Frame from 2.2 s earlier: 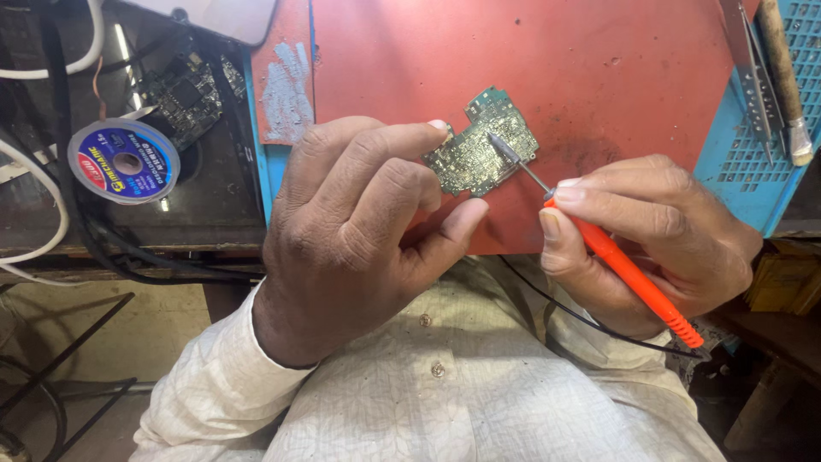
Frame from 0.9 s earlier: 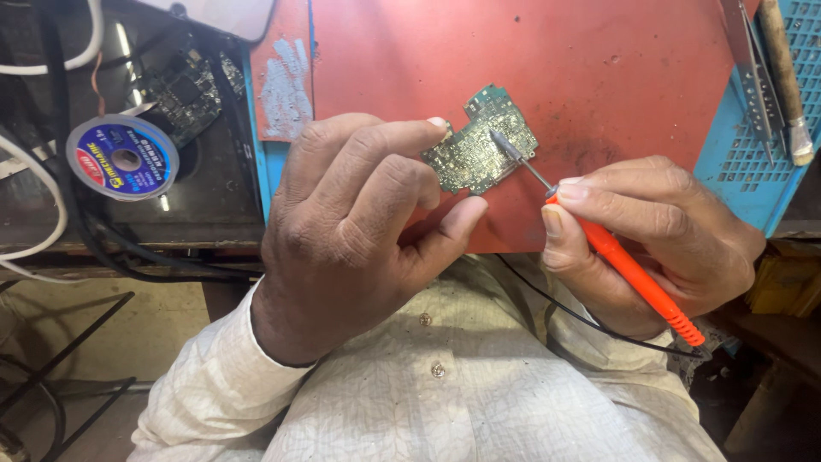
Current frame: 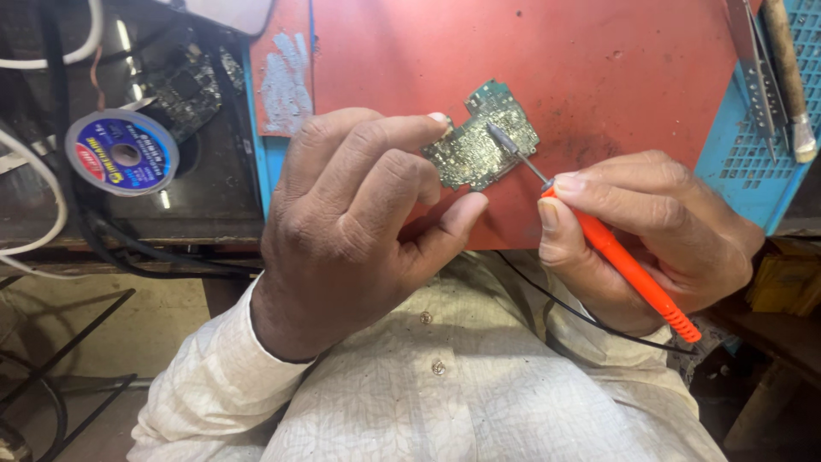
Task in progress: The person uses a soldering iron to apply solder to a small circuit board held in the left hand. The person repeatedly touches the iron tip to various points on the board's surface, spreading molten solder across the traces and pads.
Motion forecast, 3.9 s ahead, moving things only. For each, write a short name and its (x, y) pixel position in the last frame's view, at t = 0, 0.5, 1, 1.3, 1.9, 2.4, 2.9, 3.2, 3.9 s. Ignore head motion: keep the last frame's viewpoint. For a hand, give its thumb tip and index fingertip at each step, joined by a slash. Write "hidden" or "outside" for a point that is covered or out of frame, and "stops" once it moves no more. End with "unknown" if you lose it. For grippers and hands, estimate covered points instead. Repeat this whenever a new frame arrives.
orange-handled soldering iron: (598, 236) (597, 235) (598, 234) (598, 235) (596, 235) (644, 229) (625, 232) stops
right hand: (541, 200)/(572, 186) (539, 195)/(572, 184) (539, 197)/(572, 189) (539, 199)/(573, 188) (543, 198)/(575, 187) (581, 203)/(614, 172) (560, 192)/(591, 168) (556, 193)/(585, 172) (554, 194)/(585, 174)

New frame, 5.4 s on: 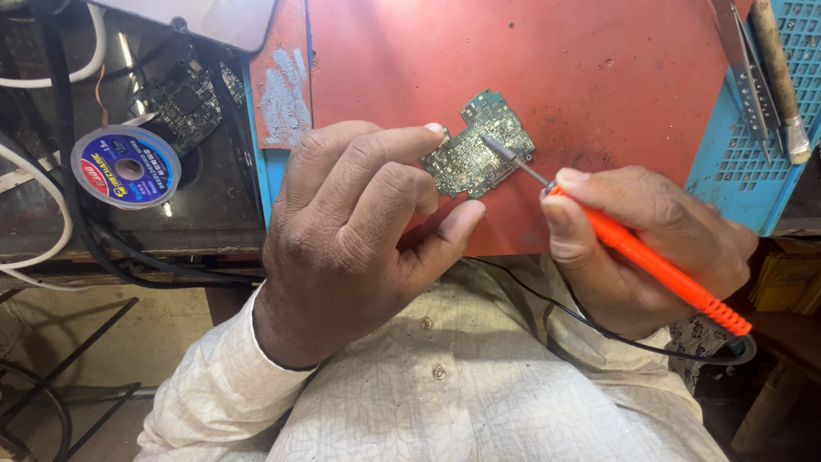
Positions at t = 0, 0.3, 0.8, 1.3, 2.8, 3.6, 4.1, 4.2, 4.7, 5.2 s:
orange-handled soldering iron: (616, 236) (619, 233) (590, 248) (595, 243) (602, 248) (617, 239) (611, 243) (615, 238) (621, 236) (609, 245)
right hand: (550, 193)/(579, 175) (555, 191)/(583, 175) (544, 205)/(565, 192) (540, 198)/(562, 183) (550, 207)/(571, 193) (569, 194)/(589, 180) (565, 198)/(584, 186) (569, 195)/(587, 183) (567, 198)/(586, 181) (555, 209)/(570, 195)

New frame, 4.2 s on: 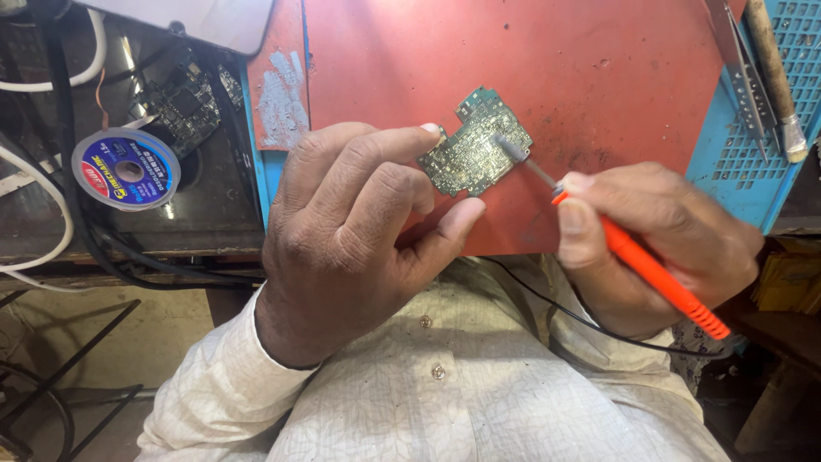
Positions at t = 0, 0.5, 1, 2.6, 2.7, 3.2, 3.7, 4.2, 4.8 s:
orange-handled soldering iron: (613, 237) (620, 235) (607, 245) (587, 257) (589, 253) (590, 255) (663, 233) (626, 245) (625, 242)
small green notched circuit board: (477, 145) (478, 146) (477, 146) (479, 144) (479, 144) (480, 143) (488, 153) (484, 174) (484, 174)
left hand: (472, 205)/(412, 215) (470, 206)/(411, 216) (469, 205)/(414, 215) (471, 204)/(416, 213) (471, 204)/(415, 212) (471, 204)/(419, 212) (454, 191)/(429, 197) (443, 210)/(452, 127) (444, 210)/(448, 134)
right hand: (568, 195)/(585, 183) (566, 198)/(584, 181) (554, 208)/(569, 195) (535, 223)/(555, 208) (534, 221)/(553, 207) (541, 224)/(561, 208) (597, 204)/(627, 170) (560, 233)/(580, 209) (556, 225)/(576, 201)

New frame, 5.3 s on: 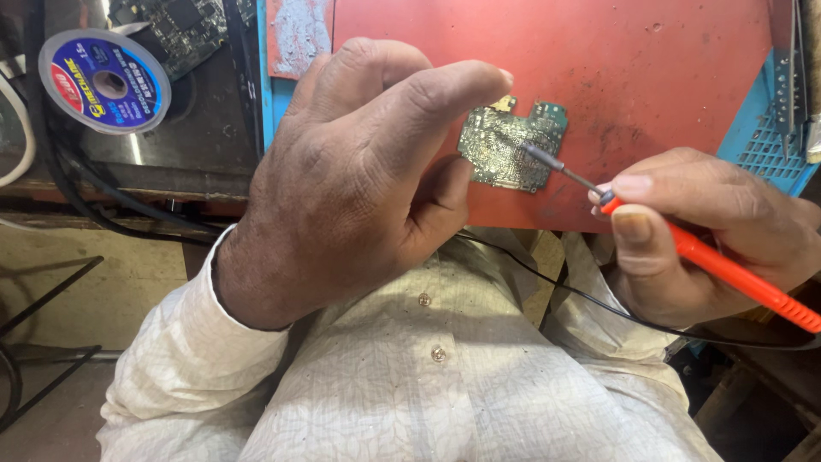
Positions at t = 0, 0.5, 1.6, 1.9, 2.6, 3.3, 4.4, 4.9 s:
orange-handled soldering iron: (672, 239) (652, 233) (655, 230) (651, 231) (654, 230) (661, 237) (629, 236) (627, 236)
small green notched circuit board: (512, 146) (512, 154) (513, 154) (512, 154) (512, 154) (504, 124) (506, 116) (505, 116)
left hand: (445, 160)/(483, 89) (444, 167)/(498, 86) (440, 168)/(497, 88) (440, 170)/(497, 89) (446, 167)/(497, 91) (461, 174)/(479, 61) (472, 176)/(469, 67) (473, 176)/(468, 75)
right hand: (605, 203)/(628, 172) (598, 197)/(615, 177) (596, 194)/(611, 176) (595, 195)/(612, 175) (595, 198)/(610, 177) (592, 198)/(631, 176) (563, 190)/(594, 177) (564, 187)/(595, 175)

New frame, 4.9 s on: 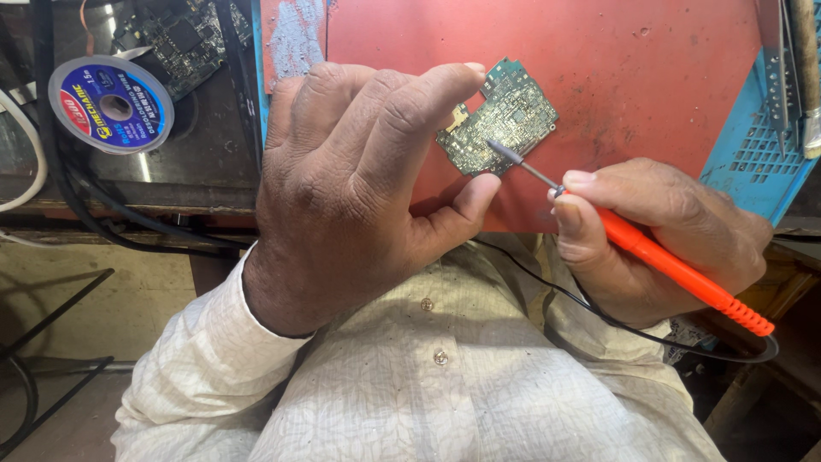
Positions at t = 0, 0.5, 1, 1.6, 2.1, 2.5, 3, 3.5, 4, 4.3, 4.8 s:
orange-handled soldering iron: (627, 236) (624, 237) (624, 236) (633, 245) (611, 240) (608, 239) (607, 240) (608, 239) (614, 236) (648, 233) (620, 239)
right hand: (562, 189)/(592, 176) (560, 191)/(590, 177) (560, 193)/(589, 177) (575, 200)/(599, 181) (549, 200)/(581, 189) (549, 204)/(578, 195) (548, 202)/(579, 193) (551, 201)/(578, 195) (556, 195)/(585, 184) (569, 192)/(600, 168) (563, 196)/(590, 183)

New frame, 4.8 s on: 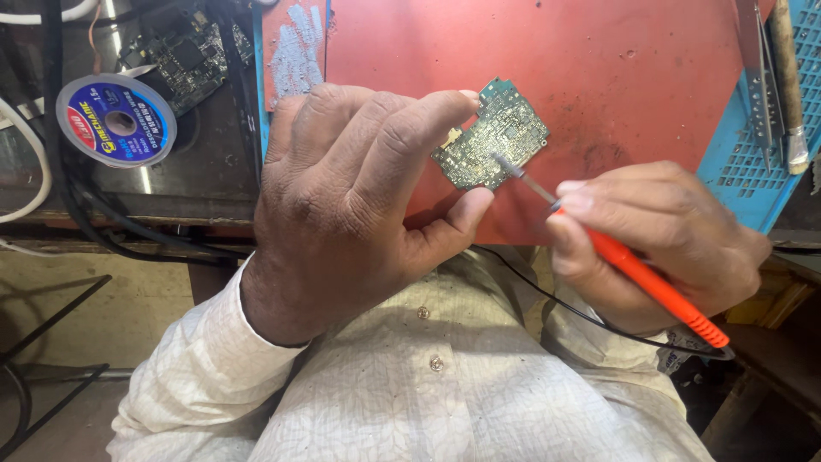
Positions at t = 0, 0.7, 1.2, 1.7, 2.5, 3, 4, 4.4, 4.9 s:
orange-handled soldering iron: (612, 252) (601, 251) (616, 236) (615, 238) (612, 239) (605, 245) (615, 235) (622, 226) (625, 222)
right hand: (556, 209)/(582, 197) (547, 217)/(575, 204) (552, 208)/(578, 195) (547, 206)/(576, 192) (547, 215)/(577, 200) (545, 209)/(574, 193) (548, 214)/(577, 199) (558, 200)/(587, 184) (560, 198)/(588, 179)

